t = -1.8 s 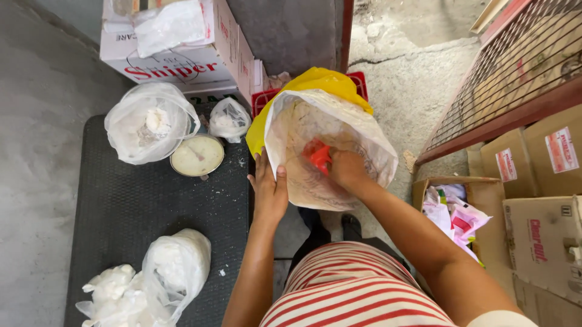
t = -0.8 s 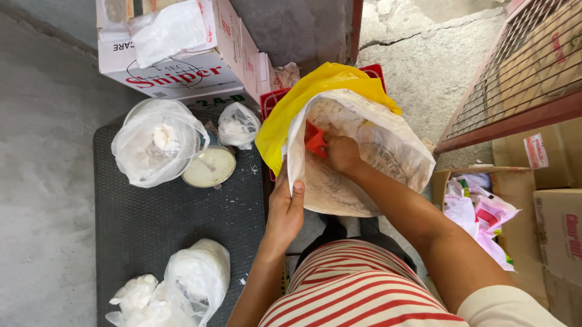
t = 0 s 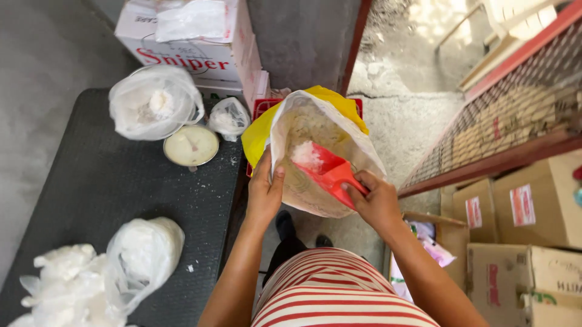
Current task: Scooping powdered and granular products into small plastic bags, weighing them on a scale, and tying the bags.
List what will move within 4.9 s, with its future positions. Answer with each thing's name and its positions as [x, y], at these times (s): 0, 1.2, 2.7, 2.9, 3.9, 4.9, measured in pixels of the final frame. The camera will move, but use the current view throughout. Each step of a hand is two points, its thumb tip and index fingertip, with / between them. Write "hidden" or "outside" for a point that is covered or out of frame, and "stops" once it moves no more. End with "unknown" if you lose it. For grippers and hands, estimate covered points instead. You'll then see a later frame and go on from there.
red plastic scoop: [329, 172] [154, 101] [343, 197] [341, 171] [330, 142] [320, 133]
yellow and white sack: [314, 150] [256, 164] [319, 155] [324, 151] stops
left hand: [281, 167]/[269, 146] [162, 133]/[143, 120] [291, 147]/[276, 118] [293, 147]/[276, 120] [283, 140]/[283, 121] [280, 140]/[282, 120]
right hand: [345, 186]/[352, 182] [165, 97]/[167, 95] [351, 207]/[354, 213] [345, 183]/[355, 182] [334, 154]/[339, 153] [323, 139]/[330, 140]

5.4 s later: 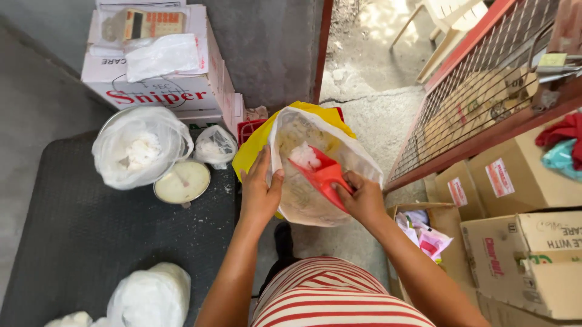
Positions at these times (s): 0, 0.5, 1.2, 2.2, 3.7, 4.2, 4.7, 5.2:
red plastic scoop: [323, 174] [343, 173] [181, 131] [174, 110] [325, 148] [324, 136] [312, 131] [305, 132]
yellow and white sack: [309, 163] [308, 158] [308, 158] [308, 158] [316, 153] [318, 152] stops
small plastic bag of white powder: [141, 148] [141, 148] [138, 140] [149, 133] stops
left hand: [282, 172]/[266, 147] [247, 190]/[227, 170] [185, 173]/[178, 158] [184, 170]/[170, 151] [287, 170]/[280, 152] [281, 168]/[279, 153] stops
right hand: [335, 186]/[341, 181] [369, 183]/[373, 180] [192, 126]/[196, 112] [194, 112]/[206, 101] [337, 156]/[338, 152] [337, 147]/[337, 142] [318, 134]/[323, 133] [309, 132]/[314, 129]

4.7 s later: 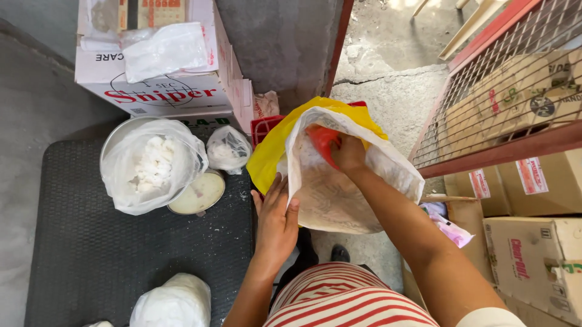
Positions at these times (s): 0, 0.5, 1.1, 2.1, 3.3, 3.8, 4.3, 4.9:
red plastic scoop: [324, 142] [316, 143] [332, 178] [257, 183] [178, 147] [375, 188] [361, 194] [350, 168]
yellow and white sack: [335, 166] [335, 166] [327, 165] [332, 160] [332, 160] [322, 151] [320, 143] [336, 147]
small plastic bag of white powder: [154, 166] [154, 166] [154, 166] [154, 166] [113, 165] [149, 155] stops
left hand: [296, 199]/[291, 181] [296, 200]/[292, 182] [305, 207]/[292, 182] [166, 215]/[140, 198] [102, 191]/[65, 169] [280, 197]/[260, 170] [316, 199]/[285, 171] [322, 203]/[295, 178]
right hand: [331, 144]/[336, 143] [321, 143]/[326, 139] [349, 190]/[355, 189] [279, 187]/[290, 181] [199, 153]/[206, 138] [405, 208]/[410, 208] [379, 209]/[385, 195] [365, 178]/[369, 164]

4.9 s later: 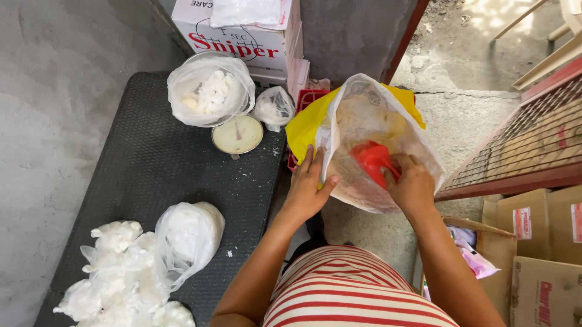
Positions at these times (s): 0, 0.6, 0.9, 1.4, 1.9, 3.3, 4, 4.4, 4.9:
red plastic scoop: [374, 161] [342, 175] stops
yellow and white sack: [368, 143] [339, 145] stops
small plastic bag of white powder: [211, 90] [211, 90] [211, 90] [220, 100] [204, 88] [178, 94] [175, 81] [205, 101] [270, 140]
left hand: [336, 178]/[319, 149] [263, 166]/[237, 145] [212, 124]/[178, 112] [204, 100]/[181, 85] [180, 87]/[168, 74] [230, 125]/[164, 75] [227, 69]/[164, 32] [228, 101]/[228, 91] [244, 122]/[250, 110]
right hand: [385, 171]/[392, 160] [365, 165]/[369, 153] [332, 139]/[331, 122] [252, 102]/[266, 83] [244, 62]/[246, 42] [170, 79]/[167, 39] [122, 28]/[97, 8] [201, 2]/outside [325, 193]/[318, 185]

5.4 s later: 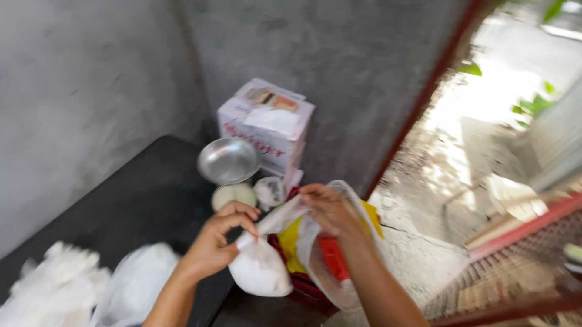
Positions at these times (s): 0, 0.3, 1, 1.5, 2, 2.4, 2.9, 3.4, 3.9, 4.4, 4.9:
small plastic bag of white powder: [261, 263] [231, 259] [210, 245] [205, 244] [198, 260] [197, 261] [209, 259] [206, 230] [146, 232] [107, 231] [107, 231]
left hand: [253, 241]/[255, 235] [213, 266]/[219, 242] [199, 252]/[202, 245] [196, 250]/[195, 247] [202, 256]/[199, 258] [196, 255]/[196, 257] [204, 264]/[196, 254] [199, 231]/[192, 226] [147, 240]/[136, 237] [97, 245]/[92, 239] [149, 282]/[149, 273]
right hand: [306, 199]/[302, 193] [231, 244]/[225, 242] [194, 257]/[192, 249] [203, 250]/[202, 248] [203, 251]/[202, 248] [199, 256]/[202, 252] [203, 256]/[206, 254] [195, 214]/[196, 212] [137, 217]/[139, 215] [115, 214]/[115, 213] [149, 268]/[142, 266]

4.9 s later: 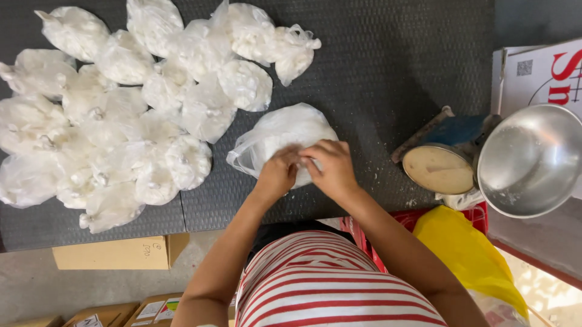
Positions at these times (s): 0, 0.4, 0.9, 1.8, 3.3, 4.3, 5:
empty clear plastic bag: hidden [291, 158] [320, 154] outside outside outside outside
left hand: [296, 162]/[301, 154] [279, 156]/[278, 149] [302, 147]/[297, 139] outside outside outside [531, 195]/[580, 171]
right hand: [306, 158]/[304, 152] [308, 159]/[310, 139] [342, 156]/[342, 149] outside outside outside outside

